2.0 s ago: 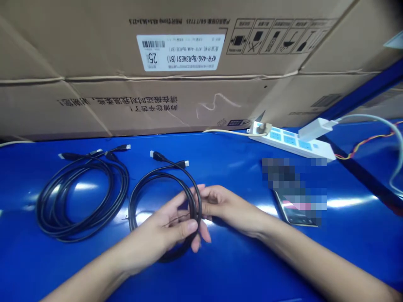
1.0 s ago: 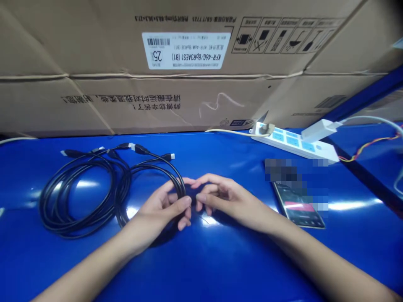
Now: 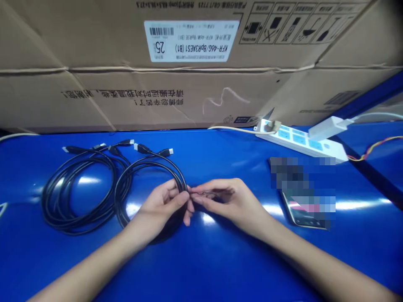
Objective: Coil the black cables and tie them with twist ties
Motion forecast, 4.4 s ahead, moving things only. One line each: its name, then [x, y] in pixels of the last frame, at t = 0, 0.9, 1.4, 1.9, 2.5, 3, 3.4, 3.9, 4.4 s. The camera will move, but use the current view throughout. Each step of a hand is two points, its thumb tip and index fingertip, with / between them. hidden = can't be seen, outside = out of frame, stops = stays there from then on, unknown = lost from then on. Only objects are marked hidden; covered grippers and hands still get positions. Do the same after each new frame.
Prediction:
thin black twist tie: [203, 193] [206, 205] [205, 212] [194, 210] [195, 203] [192, 196] [193, 195] [191, 197] [200, 214]
left hand: [197, 192]/[193, 195] [195, 194]/[188, 197] [197, 196]/[185, 201] [199, 198]/[187, 206] [197, 197]/[188, 204] [193, 191]/[186, 196] [194, 194]/[187, 197] [194, 192]/[184, 198] [196, 197]/[187, 203]
right hand: [194, 200]/[188, 194] [200, 185]/[187, 181] [193, 200]/[196, 214] [191, 216]/[201, 220] [195, 207]/[204, 215] [193, 193]/[192, 209] [192, 193]/[191, 205] [200, 204]/[188, 203] [193, 213]/[198, 204]

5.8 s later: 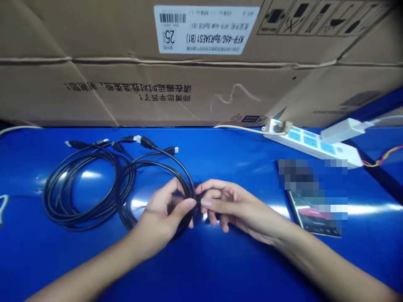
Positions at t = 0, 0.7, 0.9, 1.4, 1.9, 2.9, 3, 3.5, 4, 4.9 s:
black coiled HDMI cable: [156, 200] [160, 203] [162, 200] [171, 199] [179, 193] [193, 181] [198, 178] stops
black coiled HDMI cable: [84, 185] [84, 185] [84, 185] [84, 185] [89, 191] [78, 196] [98, 209] [143, 212] [147, 228] [149, 228]
thin black twist tie: [201, 204] [203, 215] [199, 211] [206, 228] hidden hidden hidden hidden [237, 175] [237, 175]
left hand: [199, 199]/[191, 202] [199, 200]/[193, 204] [198, 201]/[191, 203] [202, 212]/[199, 198] [74, 150]/[86, 151] [25, 149]/[48, 146] [47, 151]/[68, 149] [145, 183]/[142, 186] [186, 201]/[185, 209] [182, 202]/[176, 208]
right hand: [202, 202]/[196, 197] [196, 221]/[197, 213] [195, 215]/[199, 218] [191, 199]/[187, 203] unknown

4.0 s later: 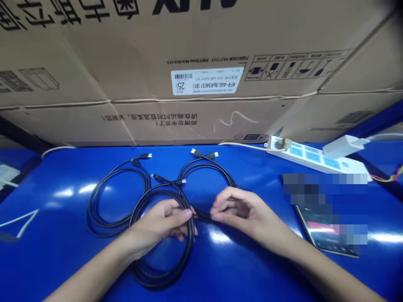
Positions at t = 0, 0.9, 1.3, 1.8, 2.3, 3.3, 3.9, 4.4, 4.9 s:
black coiled HDMI cable: [162, 236] [164, 236] [163, 235] [164, 237] [166, 236] [163, 231] [165, 235] [165, 231] [172, 236]
thin black twist tie: [201, 216] [200, 214] [199, 221] [201, 225] [207, 227] [202, 219] [202, 225] [207, 211] [238, 172]
left hand: [196, 209]/[195, 218] [194, 210]/[188, 217] [194, 207]/[185, 216] [198, 216]/[192, 219] [204, 224]/[197, 222] [200, 213]/[189, 217] [201, 218]/[191, 220] [200, 219]/[193, 219] [197, 213]/[198, 222]
right hand: [210, 218]/[214, 213] [212, 215]/[204, 215] [208, 229]/[199, 222] [205, 227]/[198, 222] [204, 215]/[205, 197] [204, 222]/[198, 221] [207, 230]/[200, 220] [205, 205]/[212, 216] [239, 171]/[242, 181]

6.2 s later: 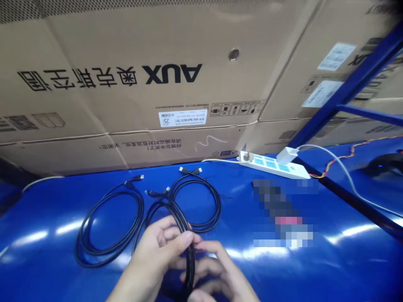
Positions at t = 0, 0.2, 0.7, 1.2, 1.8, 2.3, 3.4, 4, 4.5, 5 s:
black coiled HDMI cable: [164, 252] [167, 252] [167, 245] [167, 241] [167, 243] [168, 243] [168, 240] [169, 243] [168, 240] [167, 239]
left hand: [197, 236]/[193, 232] [204, 228]/[202, 225] [198, 218]/[192, 214] [197, 220]/[193, 216] [197, 221]/[192, 217] [195, 219]/[190, 215] [197, 216]/[187, 214] [199, 221]/[191, 219] [195, 216]/[187, 214] [194, 214]/[186, 214]
right hand: [190, 290]/[190, 252] [212, 257]/[208, 242] [204, 227]/[197, 228] [203, 230]/[201, 233] [200, 226]/[197, 225] [205, 227]/[200, 224] [207, 225]/[198, 222] [199, 223]/[202, 235] [203, 228]/[199, 223] [199, 227]/[196, 228]

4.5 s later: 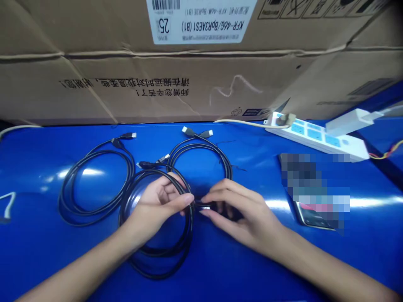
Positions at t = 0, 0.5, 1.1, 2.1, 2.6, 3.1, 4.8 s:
thin black twist tie: [200, 206] [198, 207] [198, 211] [198, 210] [203, 214] [205, 211] [249, 158]
left hand: [196, 196]/[185, 189] [194, 193]/[183, 190] [194, 194]/[183, 189] [199, 199]/[188, 193] [205, 211]/[195, 204] [200, 202]/[189, 196] [203, 215]/[195, 194]
right hand: [205, 211]/[201, 204] [200, 212]/[195, 209] [197, 214]/[194, 211] [208, 214]/[202, 214] [200, 212]/[206, 222] [206, 213]/[203, 210] [249, 161]/[252, 163]

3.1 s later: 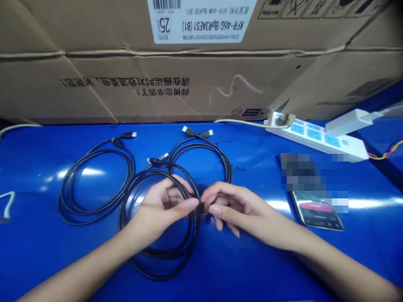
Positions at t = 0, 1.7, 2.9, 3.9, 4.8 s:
black coiled HDMI cable: [159, 221] [155, 226] [184, 189] [193, 199] [194, 185]
thin black twist tie: [205, 210] [249, 157] [248, 153] stops
left hand: [200, 201]/[189, 195] [203, 214]/[195, 193] [147, 176]/[142, 188] [144, 158]/[164, 150] [138, 156]/[157, 158]
right hand: [206, 211]/[203, 209] [249, 160]/[252, 163] [216, 181]/[212, 182] [245, 198]/[214, 159] [246, 191]/[231, 170]

